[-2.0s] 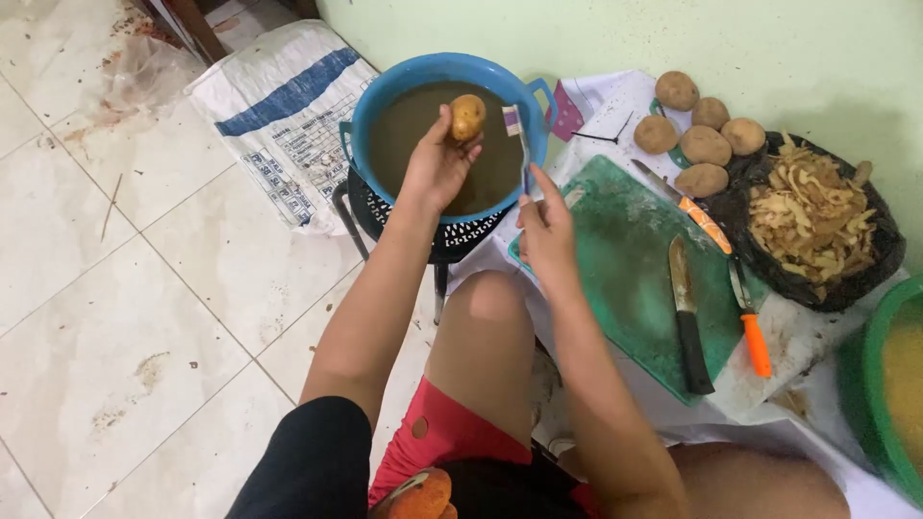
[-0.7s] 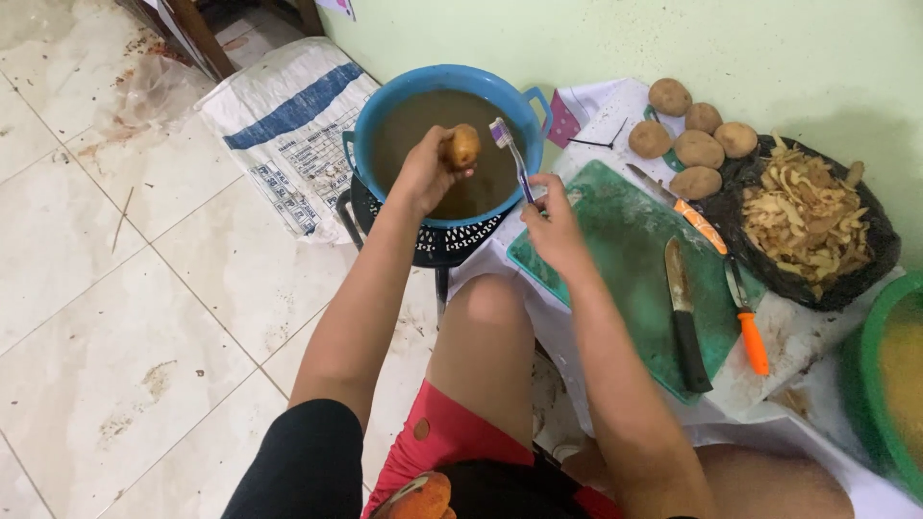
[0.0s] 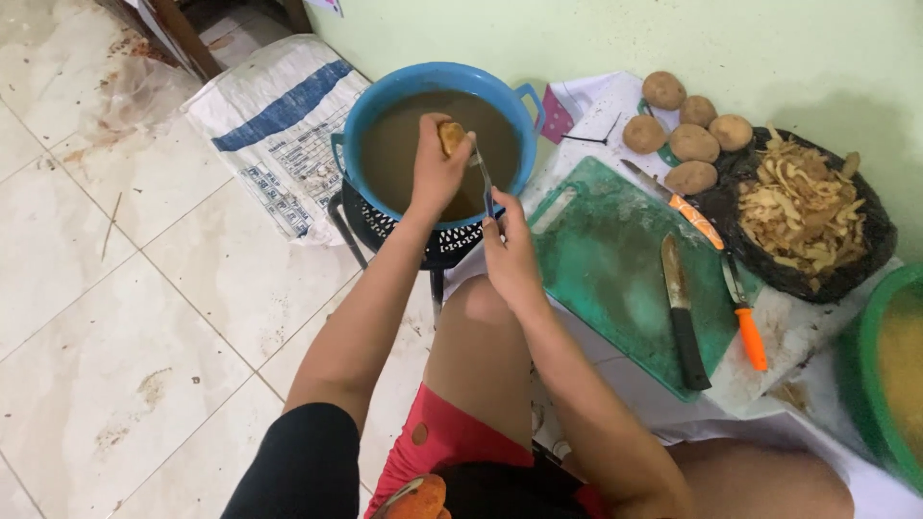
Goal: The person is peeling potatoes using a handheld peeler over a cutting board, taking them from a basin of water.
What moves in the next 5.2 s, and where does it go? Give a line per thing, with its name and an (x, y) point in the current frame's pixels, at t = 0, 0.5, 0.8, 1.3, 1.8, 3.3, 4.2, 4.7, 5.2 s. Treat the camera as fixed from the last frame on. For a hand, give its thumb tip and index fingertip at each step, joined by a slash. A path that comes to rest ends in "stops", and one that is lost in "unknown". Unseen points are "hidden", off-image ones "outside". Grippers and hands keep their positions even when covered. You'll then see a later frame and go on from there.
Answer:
small yellow-brown potato: (451, 138) (466, 159) (486, 170) (475, 156) (463, 141) stops
purple and white toothbrush: (486, 185) (515, 181) (506, 185) (496, 185) (522, 166) (501, 177) (502, 181) stops
left hand: (473, 134)/(448, 118) (485, 176)/(461, 143) (495, 189)/(479, 157) (484, 182)/(470, 153) (485, 145)/(463, 138) (476, 143)/(463, 116) (468, 146)/(463, 119) stops
right hand: (493, 221)/(495, 192) (524, 222)/(523, 190) (507, 215)/(509, 185) (497, 219)/(501, 191) (527, 192)/(527, 171) (501, 215)/(507, 186) (506, 217)/(508, 188) stops

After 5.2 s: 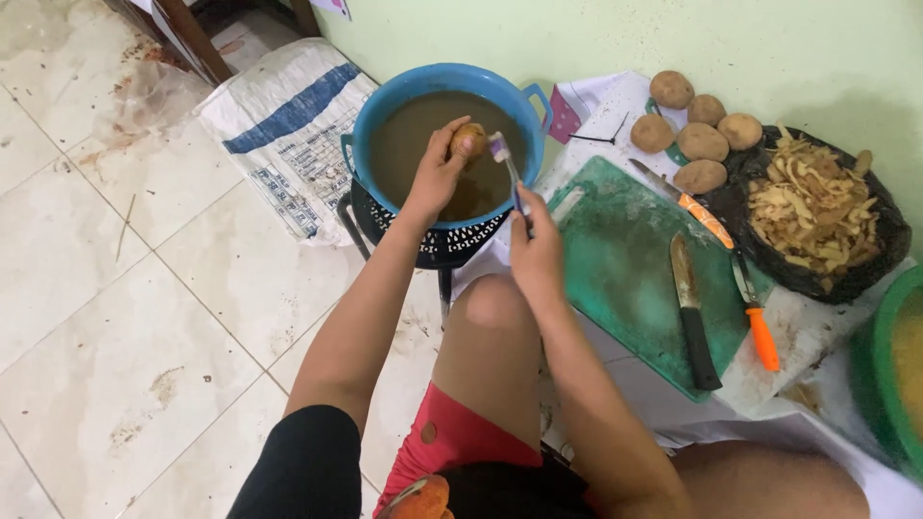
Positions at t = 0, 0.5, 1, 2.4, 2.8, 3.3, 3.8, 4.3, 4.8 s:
small yellow-brown potato: (469, 141) (476, 141) (468, 118) (458, 143) (454, 136) (463, 128) (476, 137) (438, 135) (453, 167)
purple and white toothbrush: (513, 180) (502, 177) (483, 195) (502, 174) (491, 175) (487, 187) (510, 178) (543, 172) (526, 187)
left hand: (473, 138)/(470, 117) (463, 122)/(468, 117) (458, 115)/(453, 100) (442, 120)/(452, 117) (468, 119)/(455, 116) (447, 108)/(460, 104) (460, 130)/(467, 107) (445, 118)/(431, 111) (460, 186)/(447, 153)
right hand: (514, 216)/(517, 185) (502, 206)/(503, 185) (486, 215)/(489, 196) (510, 207)/(507, 180) (493, 212)/(495, 187) (494, 209)/(491, 190) (512, 199)/(512, 180) (556, 203)/(552, 183) (535, 203)/(529, 187)

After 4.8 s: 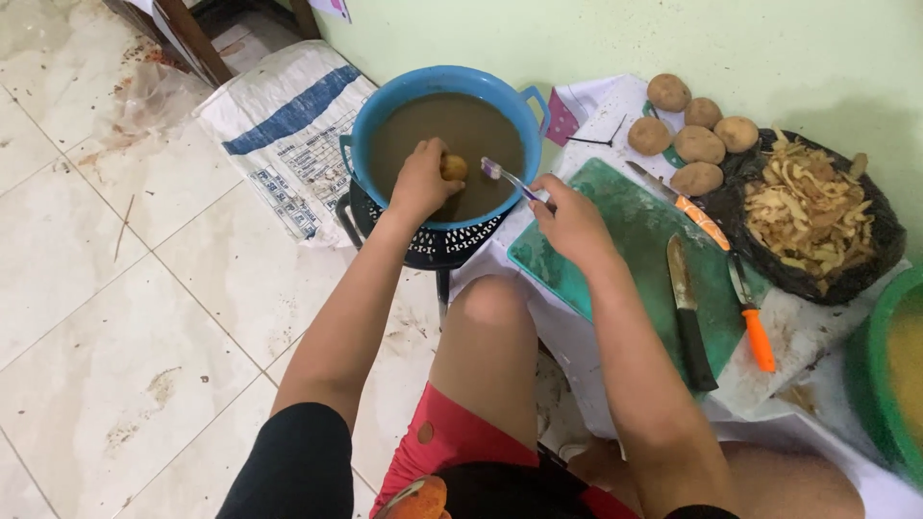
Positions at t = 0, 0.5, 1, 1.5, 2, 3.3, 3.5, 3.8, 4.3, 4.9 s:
small yellow-brown potato: (453, 169) (456, 141) (477, 148) (462, 141) (451, 149) (590, 197) (644, 246) (670, 258) (654, 265) (670, 272)
purple and white toothbrush: (525, 189) (497, 169) (506, 170) (503, 169) (520, 175) (574, 213) stops
orange-handled peeler: (750, 310) (750, 310) (750, 310) (750, 310) (750, 310) (739, 290) (750, 301) (740, 323) (779, 312) (746, 326)
large black-handled knife: (687, 310) (687, 310) (687, 310) (687, 310) (687, 310) (687, 310) (687, 310) (701, 301) (744, 291) (775, 293)
left hand: (459, 187)/(447, 154) (457, 116)/(458, 134) (492, 139)/(473, 138) (448, 115)/(458, 127) (452, 115)/(435, 133) (606, 212)/(586, 177) (662, 254)/(643, 226) (687, 267)/(668, 238) (658, 264)/(653, 245) (675, 271)/(668, 256)
right hand: (534, 204)/(528, 189) (499, 208)/(502, 181) (508, 195)/(510, 173) (510, 198)/(509, 178) (532, 201)/(526, 181) (727, 301)/(747, 297) (747, 310)/(751, 306) (690, 335)/(724, 327) (740, 316)/(765, 319) (724, 330)/(725, 322)

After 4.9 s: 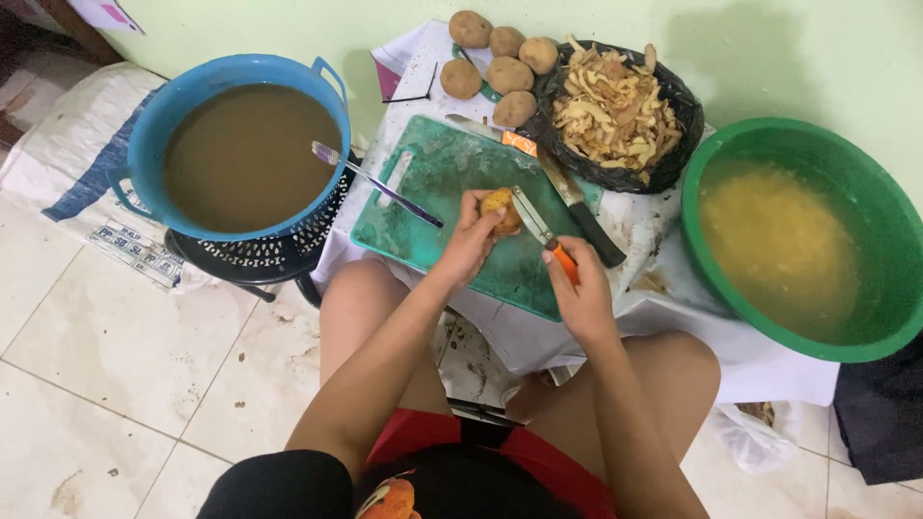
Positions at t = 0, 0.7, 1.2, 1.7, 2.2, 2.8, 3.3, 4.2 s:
orange-handled peeler: (551, 244) (560, 266) (550, 256) (535, 250) (538, 245) (529, 253) (539, 241) (569, 251)
left hand: (502, 209)/(497, 195) (491, 198)/(500, 192) (487, 191)/(507, 195) (488, 194)/(507, 198) (490, 197)/(513, 206) (478, 195)/(501, 199) (486, 198)/(511, 203) (490, 200)/(506, 201)
right hand: (547, 252)/(551, 244) (575, 261)/(546, 275) (544, 266)/(552, 255) (528, 258)/(537, 249) (532, 253)/(539, 247) (524, 261)/(530, 254) (534, 250)/(539, 243) (561, 263)/(573, 251)

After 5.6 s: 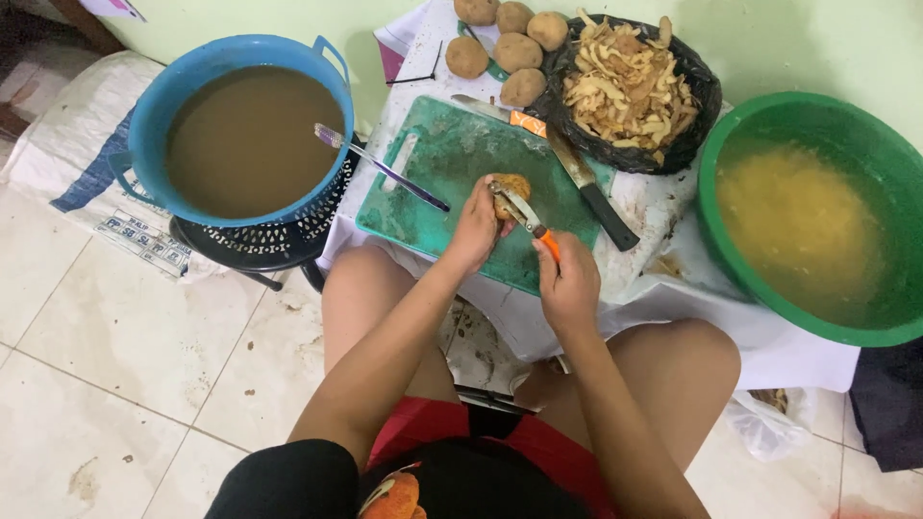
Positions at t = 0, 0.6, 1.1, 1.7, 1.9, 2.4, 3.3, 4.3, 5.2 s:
orange-handled peeler: (539, 231) (560, 220) (542, 232) (542, 231) (543, 232) (560, 216) (538, 237) (539, 231) (546, 225)
left hand: (488, 180)/(512, 190) (491, 177)/(516, 175) (488, 174)/(507, 176) (490, 181)/(505, 184) (491, 182)/(507, 183) (504, 192)/(520, 186) (480, 173)/(510, 187) (487, 169)/(513, 198) (501, 178)/(516, 205)
right hand: (536, 242)/(543, 244) (561, 231)/(560, 239) (536, 238)/(546, 236) (537, 240)/(546, 240) (538, 240)/(545, 242) (562, 222)/(562, 232) (529, 243)/(541, 243) (531, 239)/(542, 239) (541, 231)/(544, 237)

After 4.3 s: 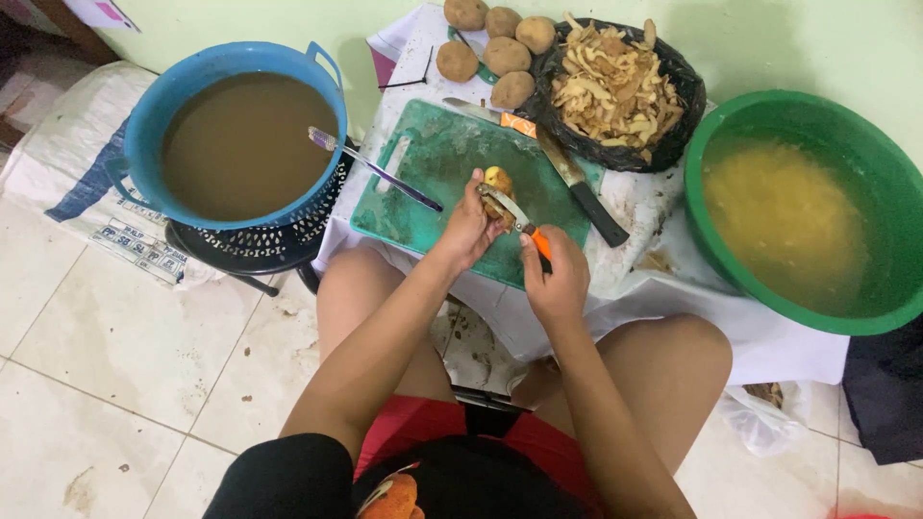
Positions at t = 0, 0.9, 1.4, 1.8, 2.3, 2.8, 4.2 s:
small yellow-brown potato: (496, 192) (504, 201) (508, 202) (502, 194) (502, 205) (498, 193) (510, 208)
orange-handled peeler: (531, 229) (537, 223) (542, 220) (527, 228) (536, 225) (542, 215) (557, 230)
left hand: (479, 170)/(505, 198) (492, 178)/(508, 204) (498, 179)/(517, 193) (486, 168)/(518, 177) (487, 164)/(515, 183) (478, 172)/(504, 172) (500, 189)/(528, 181)
right hand: (523, 237)/(533, 237) (533, 229)/(536, 235) (542, 225)/(543, 234) (517, 238)/(532, 234) (527, 233)/(533, 235) (539, 219)/(543, 231) (553, 239)/(559, 248)

